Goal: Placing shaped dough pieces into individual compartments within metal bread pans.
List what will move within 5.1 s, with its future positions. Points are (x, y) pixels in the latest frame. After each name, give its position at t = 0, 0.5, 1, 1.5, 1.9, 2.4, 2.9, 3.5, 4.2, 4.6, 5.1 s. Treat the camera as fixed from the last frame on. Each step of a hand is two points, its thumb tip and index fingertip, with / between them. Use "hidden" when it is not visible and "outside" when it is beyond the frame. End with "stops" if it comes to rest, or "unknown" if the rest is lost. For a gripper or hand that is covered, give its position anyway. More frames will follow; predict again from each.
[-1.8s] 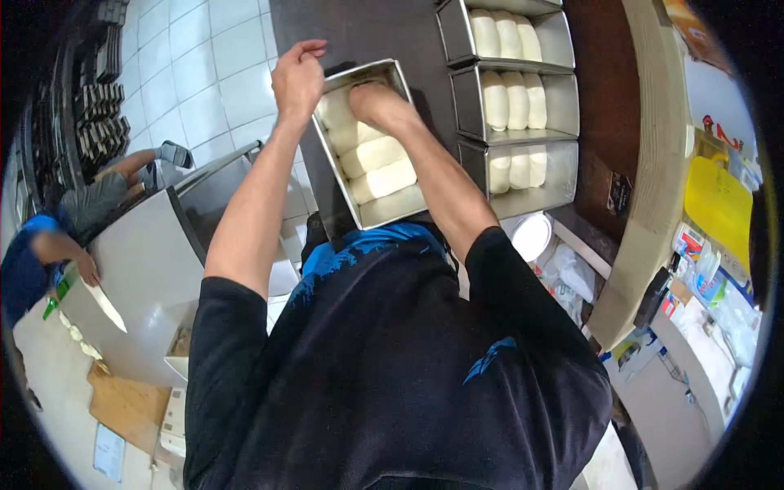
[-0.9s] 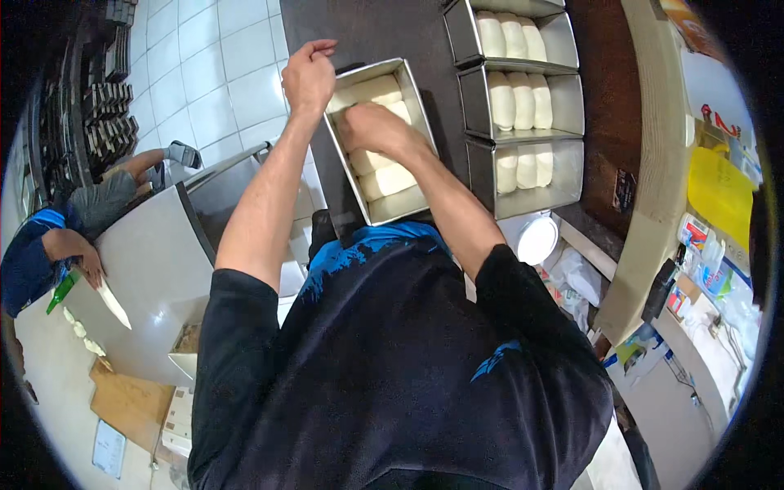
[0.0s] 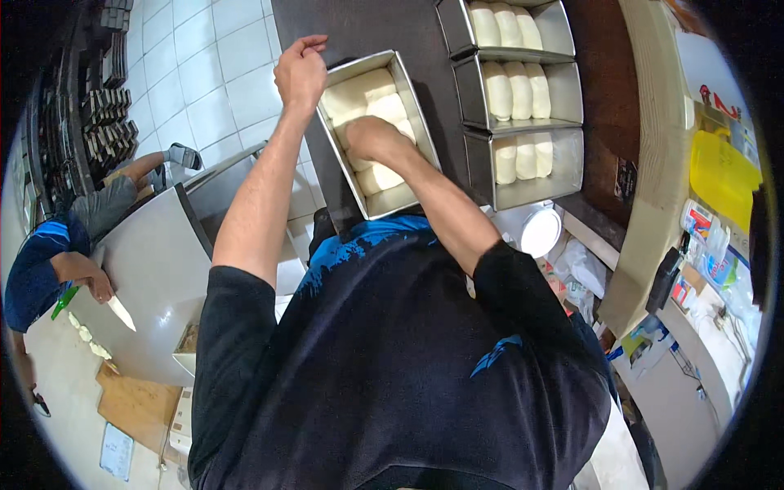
right hand: (356, 141)/(357, 139) (374, 119)/(376, 119) (351, 119)/(353, 119) (362, 118)/(364, 117) (369, 117)/(370, 115) (386, 140)/(388, 138) (376, 144)/(378, 142) (374, 149)/(376, 146) (350, 143)/(354, 141) (379, 136)/(379, 133) (391, 161)/(392, 159)

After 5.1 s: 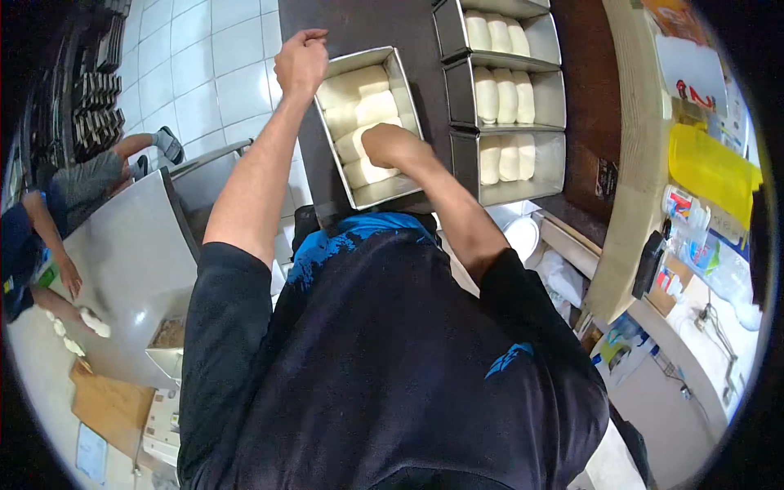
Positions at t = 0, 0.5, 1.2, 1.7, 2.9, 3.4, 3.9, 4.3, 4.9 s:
left hand: (311, 43)/(323, 35) (313, 42)/(326, 36) (300, 47)/(316, 39) (296, 47)/(312, 39) (324, 41)/(331, 40) (318, 43)/(326, 42) (316, 43)/(321, 42) (312, 47)/(316, 45) (309, 49)/(314, 48)
right hand: (377, 153)/(378, 152) (373, 166)/(375, 164) (346, 156)/(349, 155) (358, 158)/(358, 158) (372, 152)/(377, 152) (359, 138)/(362, 137) (359, 139)/(361, 137) (385, 179)/(389, 178) (372, 176)/(376, 180)

